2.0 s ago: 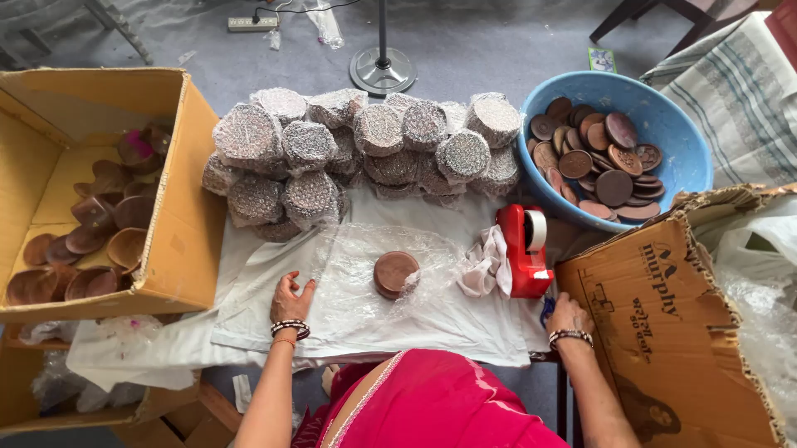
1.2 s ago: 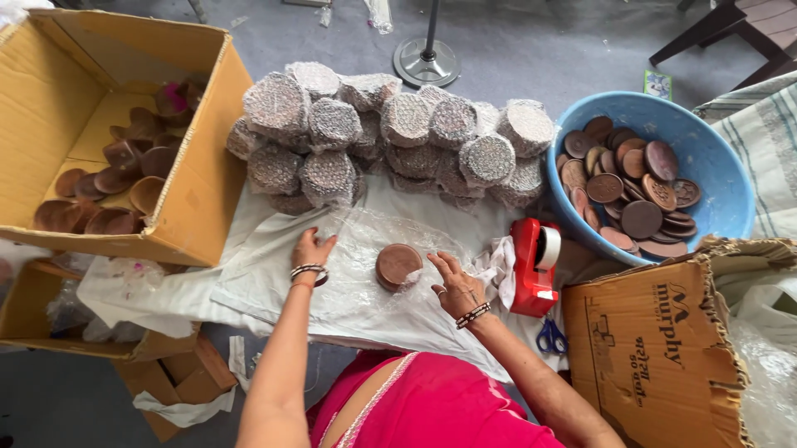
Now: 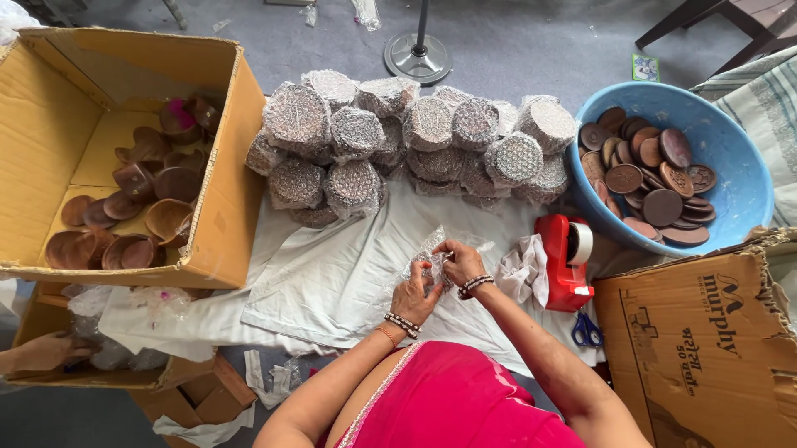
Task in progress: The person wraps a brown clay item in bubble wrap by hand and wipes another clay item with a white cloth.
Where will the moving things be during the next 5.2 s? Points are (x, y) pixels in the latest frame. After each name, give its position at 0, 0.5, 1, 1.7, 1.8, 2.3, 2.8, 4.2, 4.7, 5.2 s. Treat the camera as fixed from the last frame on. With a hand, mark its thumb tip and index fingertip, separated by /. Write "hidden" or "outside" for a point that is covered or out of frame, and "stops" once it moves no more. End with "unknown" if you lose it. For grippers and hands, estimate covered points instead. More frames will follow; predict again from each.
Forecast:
left hand: (445, 288)/(428, 266) (429, 280)/(417, 259) (428, 294)/(413, 245) (437, 277)/(431, 250) (438, 278)/(428, 246) (423, 256)/(420, 251) (430, 276)/(432, 272) (421, 266)/(411, 270) (425, 258)/(434, 255) (425, 258)/(432, 251)
right hand: (445, 261)/(437, 250) (448, 283)/(446, 273) (455, 280)/(473, 251) (446, 285)/(455, 265) (449, 289)/(455, 270) (441, 295)/(439, 285) (448, 273)/(445, 266) (427, 269)/(423, 254) (429, 272)/(432, 245) (431, 276)/(432, 263)

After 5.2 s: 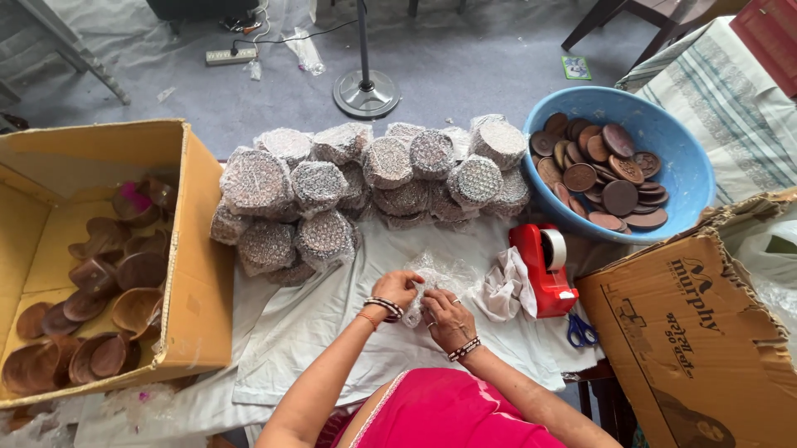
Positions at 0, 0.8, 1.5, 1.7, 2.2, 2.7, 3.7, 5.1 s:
clear bubble wrap sheet: (436, 284) (421, 285) (426, 274) (427, 276) (431, 279) (422, 282) (420, 295) (419, 297)
left hand: (415, 292)/(420, 283) (408, 299)/(386, 289) (418, 291)/(414, 286) (429, 305)/(415, 296) (423, 296)/(418, 293) (421, 298)/(419, 289) (418, 277)/(417, 276) (422, 311)/(419, 297)
right hand: (425, 311)/(423, 297) (443, 308)/(432, 305) (426, 307)/(431, 303) (427, 304)/(431, 298) (460, 276)/(462, 278) (441, 274)/(440, 271) (425, 318)/(422, 313) (431, 306)/(434, 303)

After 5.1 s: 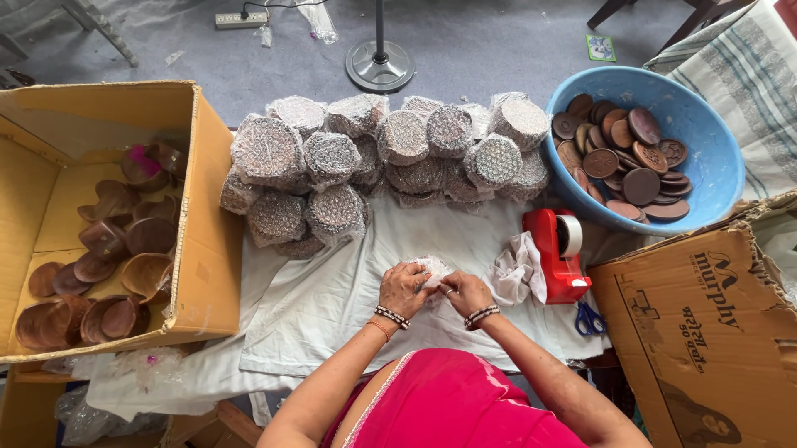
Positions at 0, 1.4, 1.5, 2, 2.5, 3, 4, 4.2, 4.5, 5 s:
left hand: (432, 291)/(429, 277) (421, 264)/(421, 262) (429, 263)/(426, 264) (431, 281)/(429, 278) (429, 289)/(429, 278) (407, 286)/(414, 276) (430, 285)/(420, 274) (427, 287)/(421, 276) (424, 286)/(421, 279) (424, 282)/(407, 258)
right hand: (441, 286)/(444, 283) (440, 292)/(438, 284) (440, 293)/(439, 284) (440, 294)/(435, 275) (446, 295)/(436, 284) (432, 288)/(430, 274) (430, 286)/(437, 274) (428, 284)/(434, 273) (430, 286)/(434, 273) (432, 284)/(445, 266)

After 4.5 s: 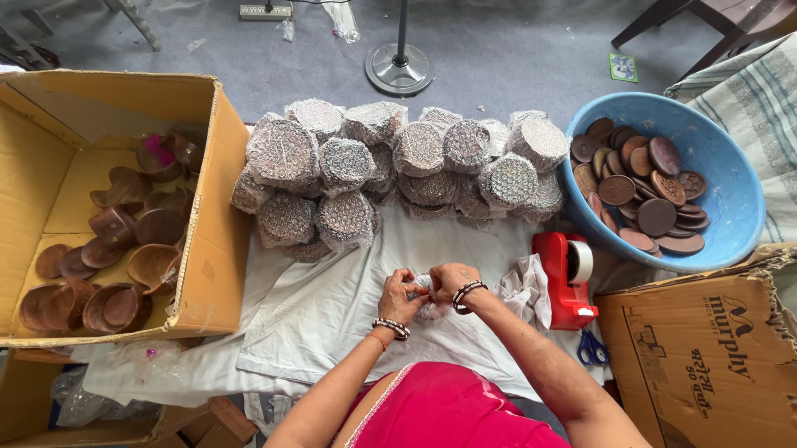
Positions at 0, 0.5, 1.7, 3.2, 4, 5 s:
round brown clay item: (426, 294) (430, 292) (432, 269) stops
clear bubble wrap sheet: (427, 294) (431, 291) (432, 267) stops
left hand: (429, 298)/(426, 291) (429, 295)/(414, 269) (436, 279)/(421, 238) (433, 280)/(432, 259) (431, 283)/(428, 259) (430, 278)/(429, 264)
right hand: (435, 299)/(440, 286) (437, 297)/(451, 279) (447, 281)/(439, 256) (441, 280)/(440, 265) (436, 284)/(429, 275) (441, 253)/(441, 245)

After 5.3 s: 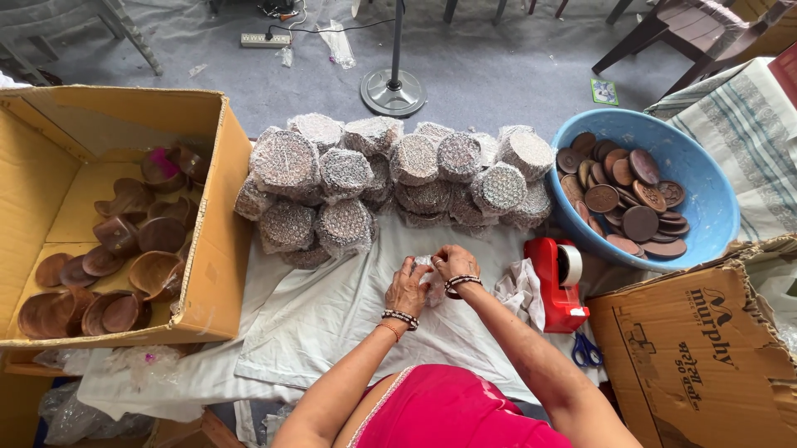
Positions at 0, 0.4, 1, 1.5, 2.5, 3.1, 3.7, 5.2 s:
strip of clear tape: hidden hidden hidden hidden (583, 294) (580, 331) (577, 333) (430, 266)
right hand: (434, 258)/(437, 257) (433, 263)/(439, 266) (442, 284)/(437, 276) (579, 281)/(582, 277) (589, 296)/(588, 308) (581, 324)/(576, 334) (579, 320)/(576, 331) (433, 261)/(437, 271)

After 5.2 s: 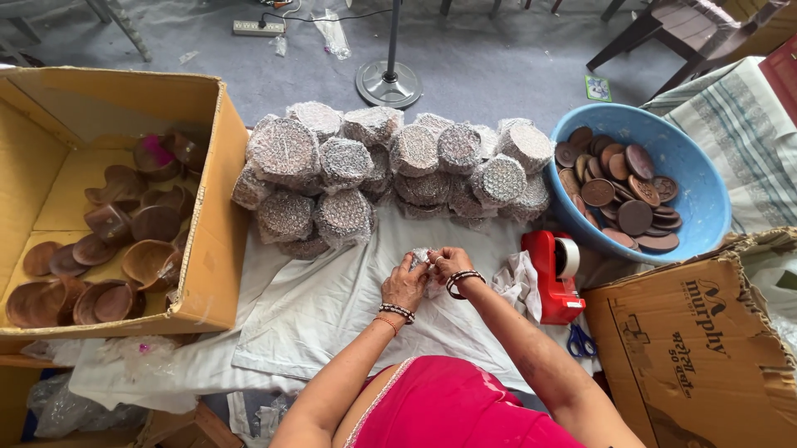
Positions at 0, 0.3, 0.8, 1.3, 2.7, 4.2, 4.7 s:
right hand: (428, 251)/(432, 261) (426, 255)/(430, 265) (427, 257)/(437, 267) (429, 263)/(439, 275) (486, 259)/(465, 233) (446, 289)/(438, 260) (463, 300)/(445, 269)

